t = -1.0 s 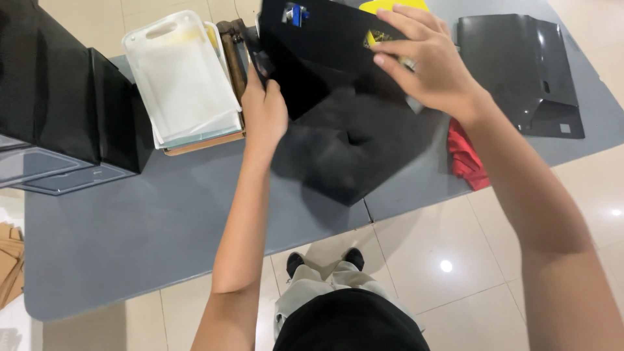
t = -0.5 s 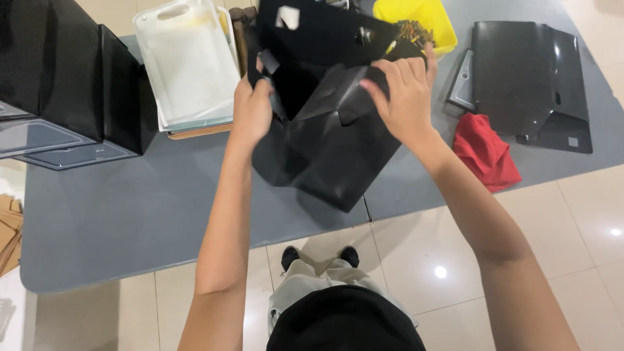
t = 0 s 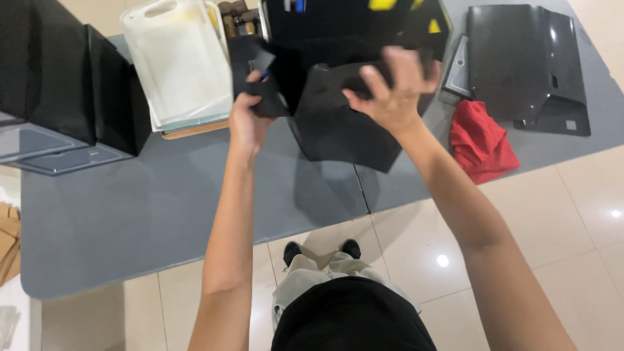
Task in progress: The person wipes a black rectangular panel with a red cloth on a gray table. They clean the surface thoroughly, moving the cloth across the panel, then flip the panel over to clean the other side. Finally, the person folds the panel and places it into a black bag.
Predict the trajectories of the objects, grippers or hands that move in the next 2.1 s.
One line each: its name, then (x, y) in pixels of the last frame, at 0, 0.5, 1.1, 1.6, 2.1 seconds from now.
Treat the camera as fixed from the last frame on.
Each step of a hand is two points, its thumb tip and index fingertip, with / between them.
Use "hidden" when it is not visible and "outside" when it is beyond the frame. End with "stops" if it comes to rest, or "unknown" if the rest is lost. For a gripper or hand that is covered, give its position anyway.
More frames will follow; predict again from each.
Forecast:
black foldable plastic box panel: (341, 76) (359, 81) (345, 74) (376, 77) (361, 74)
left hand: (256, 96)/(265, 70) (277, 105)/(292, 68) (264, 96)/(272, 81) (265, 85)/(269, 75) (281, 67)/(312, 69)
right hand: (343, 93)/(370, 71) (405, 112)/(403, 104) (384, 115)/(388, 108) (414, 116)/(429, 99) (436, 88)/(428, 98)

